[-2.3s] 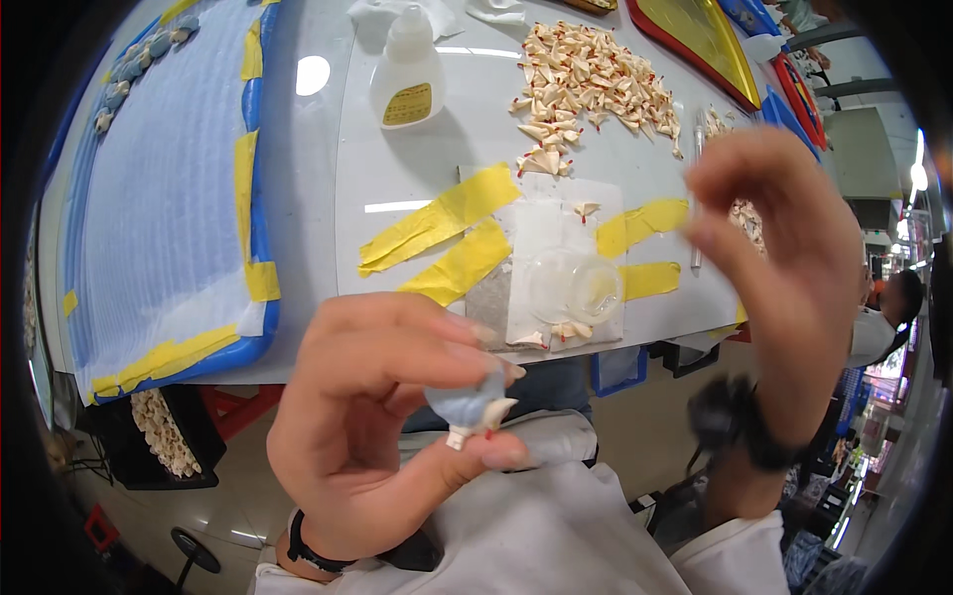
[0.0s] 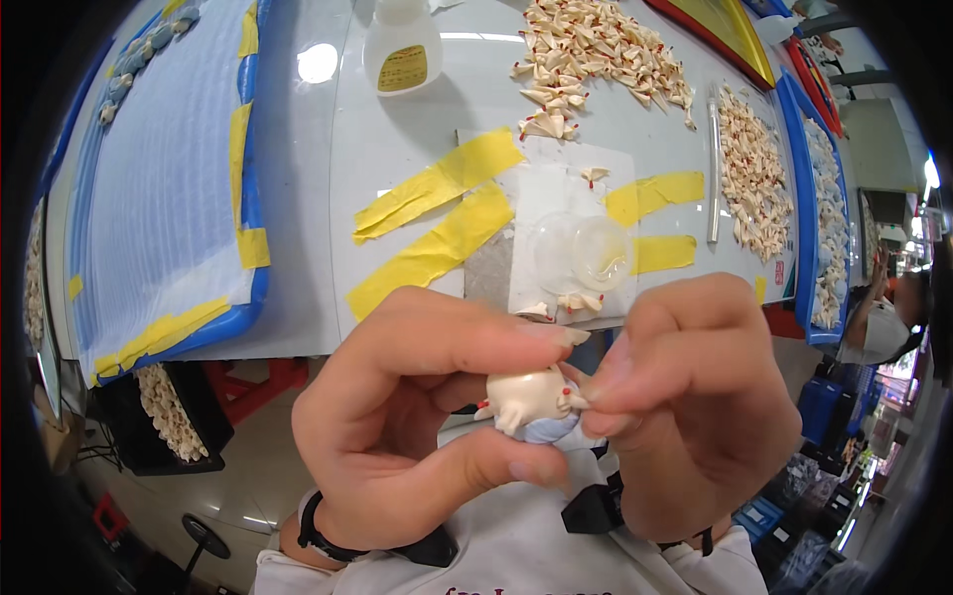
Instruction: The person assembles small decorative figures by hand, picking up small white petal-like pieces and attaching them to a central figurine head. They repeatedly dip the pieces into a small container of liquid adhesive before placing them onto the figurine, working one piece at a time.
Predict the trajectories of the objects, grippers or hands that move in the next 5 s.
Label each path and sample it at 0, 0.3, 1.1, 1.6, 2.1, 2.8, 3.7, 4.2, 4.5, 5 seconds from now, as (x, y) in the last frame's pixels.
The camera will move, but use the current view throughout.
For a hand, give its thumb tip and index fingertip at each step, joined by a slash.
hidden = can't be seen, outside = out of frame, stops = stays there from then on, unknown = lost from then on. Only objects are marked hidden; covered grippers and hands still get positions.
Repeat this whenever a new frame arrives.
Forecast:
blue-haired figurine head: (530, 402) (515, 406) (834, 230) hidden hidden hidden hidden hidden hidden hidden
blue-haired figurine head: hidden hidden hidden hidden (148, 33) (458, 426) (510, 422) (472, 396) (439, 387) (424, 398)
small cream red-tipped piece: (575, 399) (551, 400) hidden hidden hidden hidden hidden hidden hidden hidden
small cream red-tipped piece: hidden hidden hidden hidden hidden (714, 234) (565, 445) (512, 402) (463, 399) (450, 405)
left hand: (591, 500)/(512, 327) (542, 489)/(480, 350) (232, 400)/(195, 317) (107, 92)/(117, 79) (160, 40)/(161, 27) (491, 478)/(476, 396) (548, 509)/(508, 365) (544, 473)/(465, 340) (513, 450)/(437, 336) (481, 446)/(416, 354)
right hand: (575, 413)/(617, 391) (553, 423)/(586, 408) (840, 246)/(839, 221) (780, 206)/(784, 198) (822, 208)/(820, 196) (724, 240)/(748, 209) (567, 445)/(615, 421) (684, 300)/(724, 244) (670, 116)/(665, 95) (740, 145)/(737, 126)

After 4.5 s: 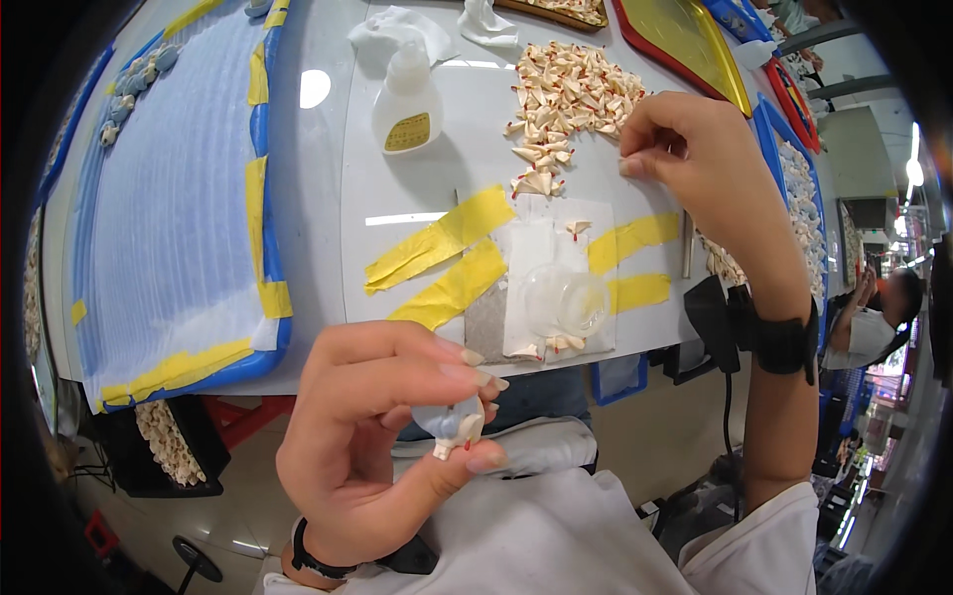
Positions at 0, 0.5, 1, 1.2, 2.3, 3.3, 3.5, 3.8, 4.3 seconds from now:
blue-haired figurine head: (450, 419) (436, 428) (460, 441) (461, 430) (506, 437) hidden hidden hidden hidden
small cream red-tipped piece: (471, 428) (458, 434) (437, 426) (427, 423) hidden hidden hidden hidden hidden
small cream red-tipped piece: hidden hidden (599, 296) (606, 308) (548, 434) hidden hidden hidden hidden
left hand: (513, 469)/(448, 378) (484, 467)/(429, 393) (487, 459)/(458, 396) (502, 480)/(454, 419) (539, 478)/(493, 402) (85, 342)/(76, 298) (111, 106)/(123, 89) (227, 23)/outside unknown
right hand: (647, 159)/(643, 139) (710, 189)/(708, 171) (642, 304)/(644, 291) (646, 310)/(648, 302) (561, 468)/(593, 403) (739, 228)/(741, 219) (753, 228)/(759, 221) (775, 230)/(776, 223) (793, 267)/(793, 259)

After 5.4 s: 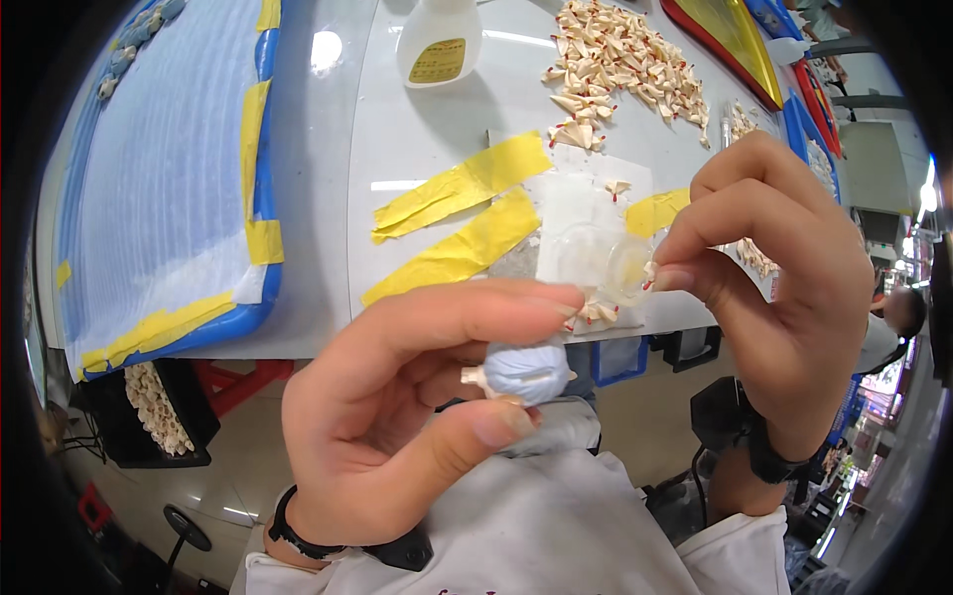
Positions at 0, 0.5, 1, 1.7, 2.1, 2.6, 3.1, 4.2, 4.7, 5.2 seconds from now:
blue-haired figurine head: (523, 372) (557, 414) (548, 426) (510, 416) (514, 404) (513, 393) (545, 404) (719, 338) (829, 271) hidden
small cream red-tipped piece: (649, 272) (618, 452) (587, 425) (473, 382) hidden hidden hidden hidden hidden hidden
small cream red-tipped piece: hidden hidden hidden hidden (732, 294) (642, 271) (594, 400) hidden hidden hidden
left hand: (565, 427)/(515, 295) (574, 492)/(565, 368) (569, 448)/(562, 375) (534, 500)/(470, 346) (561, 478)/(499, 345) (554, 475)/(496, 319) (602, 510)/(534, 344) (602, 433)/(582, 349) (143, 382)/(95, 284) unknown
right hand: (660, 273)/(678, 251) (610, 451)/(667, 419) (585, 408)/(653, 404) (734, 133)/(739, 125) (741, 291)/(753, 272) (682, 275)/(690, 270) (621, 386)/(647, 379) (747, 367)/(771, 270) (829, 291)/(840, 256) (791, 225)/(795, 187)

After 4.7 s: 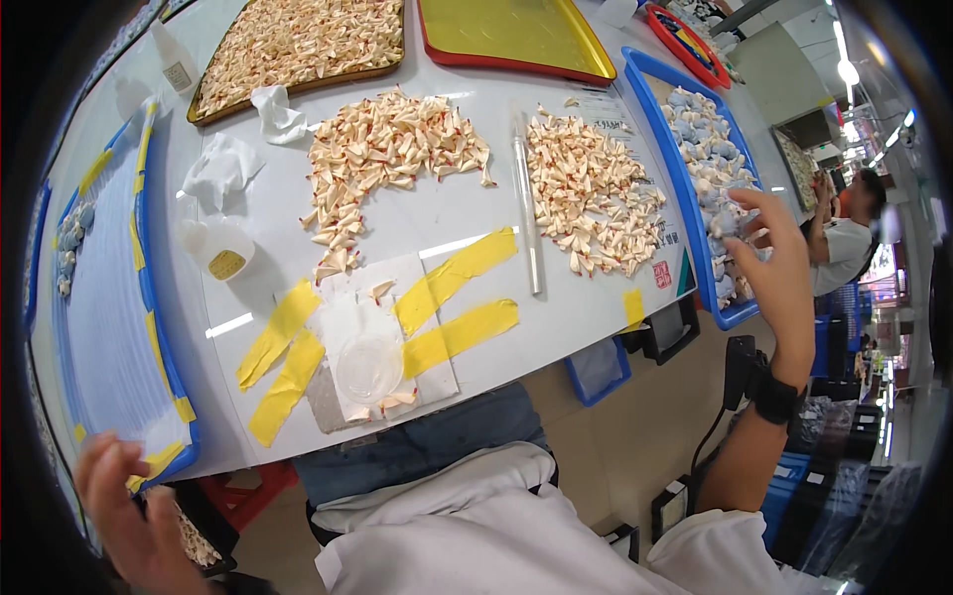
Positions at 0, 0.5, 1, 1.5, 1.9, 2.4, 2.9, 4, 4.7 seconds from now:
blue-haired figurine head: hidden hidden hidden (74, 270) hidden (276, 501) (274, 479) (372, 517) (288, 492)
blue lined tray with yellow tape: (112, 305) (112, 305) (116, 338) (123, 366) stops
small cream red-tipped piece: hidden hidden hidden hidden hidden (408, 352) (373, 369) (370, 524) (299, 506)
right hand: (741, 240)/(738, 196) (652, 199)/(638, 156) (637, 171)/(628, 156) (658, 162)/(657, 165) (686, 210)/(685, 209) (436, 333)/(430, 319) (402, 359)/(397, 347) (377, 510)/(362, 520) (440, 280)/(433, 268)

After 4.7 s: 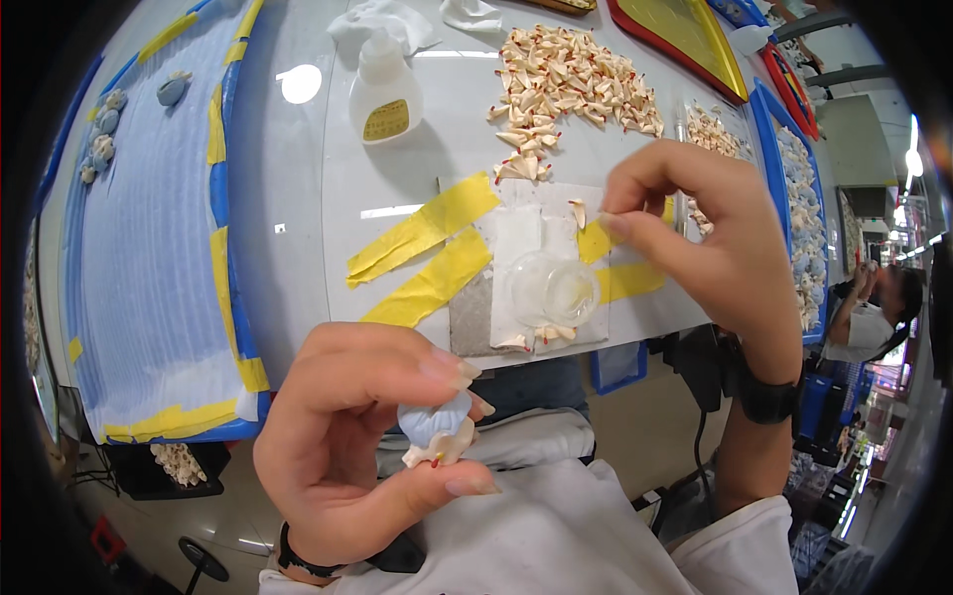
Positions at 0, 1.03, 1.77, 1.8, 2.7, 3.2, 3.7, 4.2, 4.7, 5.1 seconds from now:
blue-haired figurine head: (436, 425) (443, 428) (433, 425) (432, 426) (471, 429) (502, 419) (527, 443) (508, 429) (817, 266) hidden
small cream red-tipped piece: (451, 445) (449, 447) (439, 443) (438, 444) (487, 441) hidden hidden hidden hidden hidden
small cream red-tipped piece: (578, 213) (673, 221) (632, 298) (637, 303) (593, 282) (601, 304) (557, 439) (536, 428) hidden hidden
left hand: (516, 494)/(418, 375) (487, 478)/(446, 385) (480, 475)/(428, 384) (483, 476)/(419, 382) (495, 513)/(463, 451) (550, 483)/(487, 354) (551, 514)/(496, 387) (544, 485)/(482, 388) (247, 429)/(199, 354) (163, 330)/(143, 277)
right hand: (631, 223)/(632, 210) (659, 197)/(655, 181) (660, 297)/(659, 285) (662, 301)/(659, 288) (642, 296)/(648, 280) (622, 322)/(640, 307) (568, 445)/(590, 440) (558, 469)/(589, 407) (817, 273)/(817, 251) (785, 231)/(786, 203)

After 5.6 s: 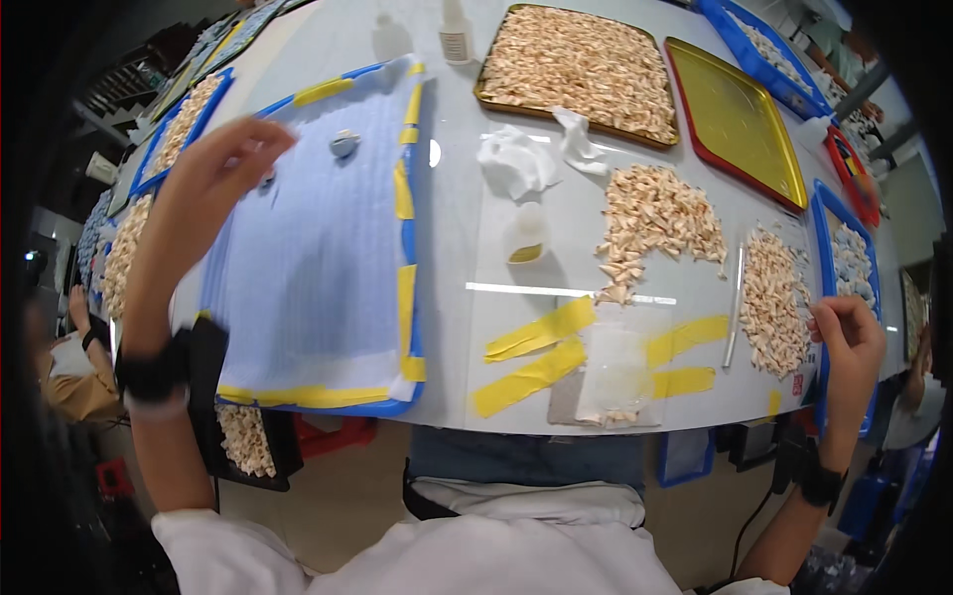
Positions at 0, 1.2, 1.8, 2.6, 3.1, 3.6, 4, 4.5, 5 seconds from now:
blue-haired figurine head: (344, 144) (512, 451) (469, 501) (526, 499) (538, 474) (539, 454) (531, 447) (540, 455) (556, 450)
left hand: (276, 171)/(287, 150) (514, 466)/(508, 416) (480, 534)/(460, 467) (535, 531)/(512, 473) (538, 501)/(522, 456) (544, 471)/(526, 418) (544, 482)/(522, 411) (558, 491)/(528, 414) (571, 491)/(551, 406)
right hand: (821, 308)/(820, 310) (722, 421)/(727, 404) (541, 442)/(538, 437) (648, 506)/(638, 501) (750, 451)/(746, 441) (793, 333)/(785, 317) (772, 327)/(771, 312) (676, 387)/(682, 368) (642, 384)/(643, 374)

